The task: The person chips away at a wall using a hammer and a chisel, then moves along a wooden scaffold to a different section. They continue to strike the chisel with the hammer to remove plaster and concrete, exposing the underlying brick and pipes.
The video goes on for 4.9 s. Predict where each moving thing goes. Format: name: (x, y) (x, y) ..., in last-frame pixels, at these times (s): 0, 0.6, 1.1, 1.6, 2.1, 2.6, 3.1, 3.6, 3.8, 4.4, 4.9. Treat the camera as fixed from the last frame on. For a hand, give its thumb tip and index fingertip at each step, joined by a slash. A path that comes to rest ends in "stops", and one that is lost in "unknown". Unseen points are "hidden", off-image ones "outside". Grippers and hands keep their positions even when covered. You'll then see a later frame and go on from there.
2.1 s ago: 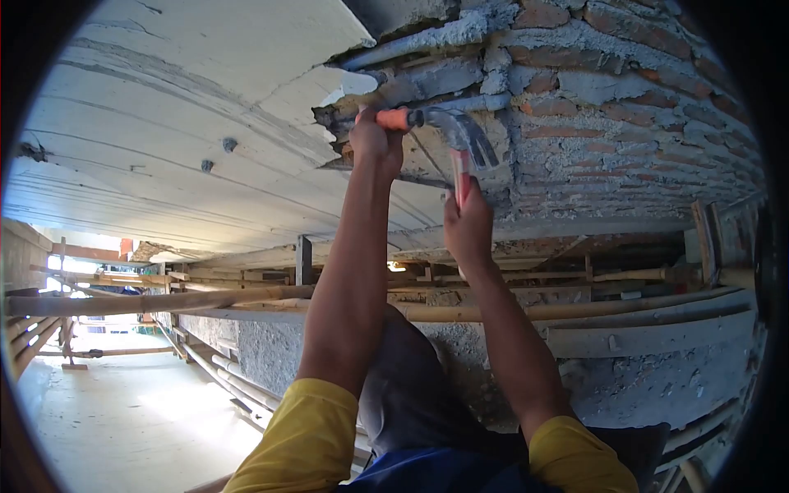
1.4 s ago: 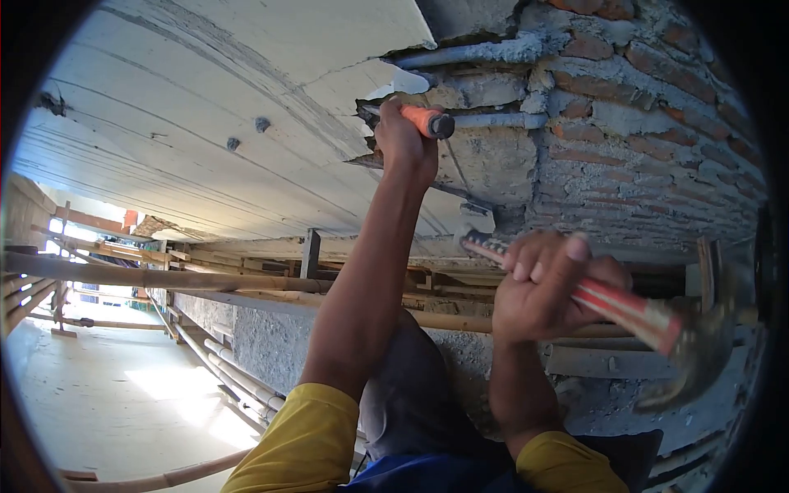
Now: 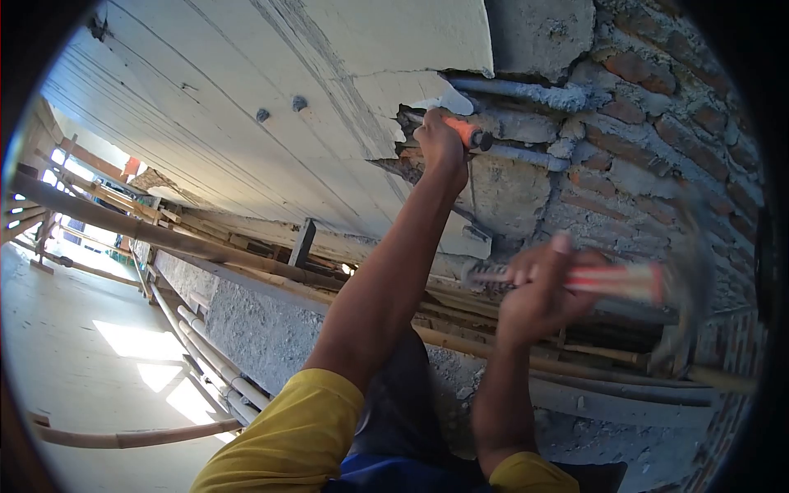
claw hammer with red handle: (598, 280) (580, 304) (512, 259) (511, 219) (499, 201) (500, 207) (419, 221) (484, 214) (403, 191) (517, 194) (475, 206)
chisel with orange handle: (451, 128) (452, 132) (454, 135) (456, 137) (388, 167) (323, 164) (325, 162) (318, 165) (322, 166) (317, 174) (266, 194)
left hand: (437, 108)/(450, 116) (431, 109)/(448, 117) (428, 111)/(450, 123) (428, 110)/(450, 118) (378, 124)/(385, 141) (301, 132)/(312, 145) (305, 132)/(317, 141) (297, 134)/(311, 145) (299, 133)/(313, 146) (298, 143)/(310, 152) (249, 163)/(262, 172)
right hand: (556, 242)/(561, 253) (547, 251)/(554, 255) (498, 233)/(496, 246) (493, 220)/(502, 222) (465, 180)/(475, 186) (455, 213)/(449, 200) (412, 224)/(421, 228) (456, 189)/(462, 196) (390, 197)/(403, 193) (495, 163)/(501, 169) (484, 171)/(464, 173)

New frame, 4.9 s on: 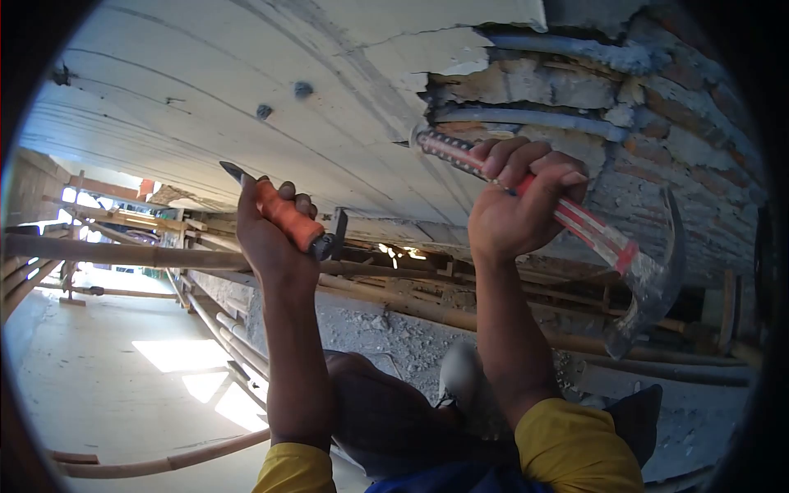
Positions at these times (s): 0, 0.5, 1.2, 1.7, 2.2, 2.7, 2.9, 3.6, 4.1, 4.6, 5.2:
claw hammer with red handle: (561, 210) (411, 142) (541, 185) (492, 171) (412, 141) (501, 219) (568, 203) (421, 149) (463, 218) (414, 151) (536, 213)
chisel with orange handle: (279, 212) (268, 221) (270, 222) (288, 203) (266, 223) (282, 202) (275, 217) (276, 198) (271, 205) (237, 253) (276, 200)
left hand: (248, 178)/(269, 185) (238, 192)/(256, 195) (242, 189)/(261, 195) (254, 167)/(277, 175) (232, 193)/(254, 198) (249, 168)/(270, 171) (245, 178)/(268, 182) (247, 174)/(267, 171) (231, 173)/(258, 170) (198, 229)/(224, 223) (230, 172)/(258, 164)
right hand: (570, 162)/(541, 163) (389, 129)/(396, 145) (498, 124)/(482, 139) (465, 143)/(465, 163) (375, 141)/(384, 153) (460, 194)/(470, 217) (535, 131)/(530, 154) (385, 140)/(398, 151) (423, 207)/(439, 226) (378, 145)/(391, 155) (498, 174)/(500, 200)

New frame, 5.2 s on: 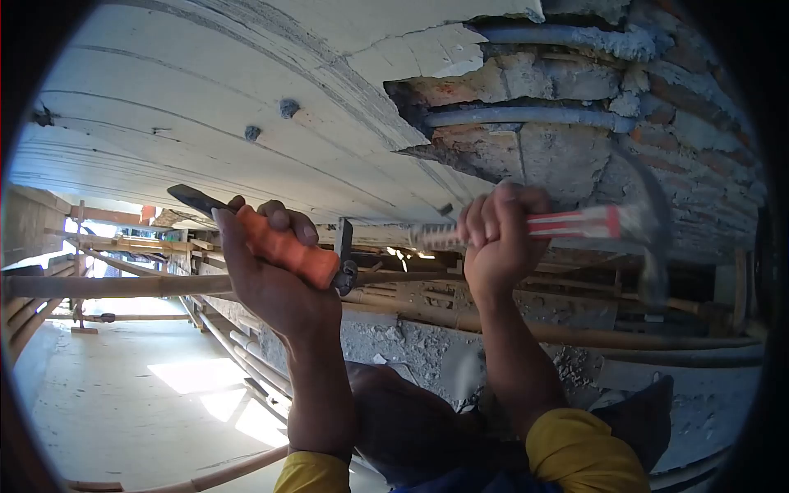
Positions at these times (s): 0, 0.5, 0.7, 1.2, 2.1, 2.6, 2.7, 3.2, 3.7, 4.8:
claw hammer with red handle: (549, 226) (460, 209) (452, 258) (362, 299) (498, 222) (590, 203) (601, 214) (624, 205) (617, 245) (673, 183)
chisel with orange handle: (268, 240) (292, 235) (261, 259) (539, 364) (592, 337) (646, 337) (652, 334) (660, 319) (548, 223) (639, 189)
left hand: (214, 217)/(244, 202) (239, 206)/(272, 194) (196, 240)/(234, 206) (555, 344)/(558, 324) (634, 348)/(621, 309) (676, 349)/(667, 318) (679, 345)/(671, 314) (686, 325)/(676, 296) (557, 177)/(553, 187) (625, 104)/(648, 118)
right hand: (505, 186)/(509, 213) (431, 216)/(445, 223) (430, 269)/(442, 268) (389, 289)/(388, 266) (484, 226)/(497, 224) (579, 193)/(581, 197) (586, 194)/(588, 198) (618, 189)/(611, 196) (629, 217)/(609, 230) (682, 157)/(667, 166)

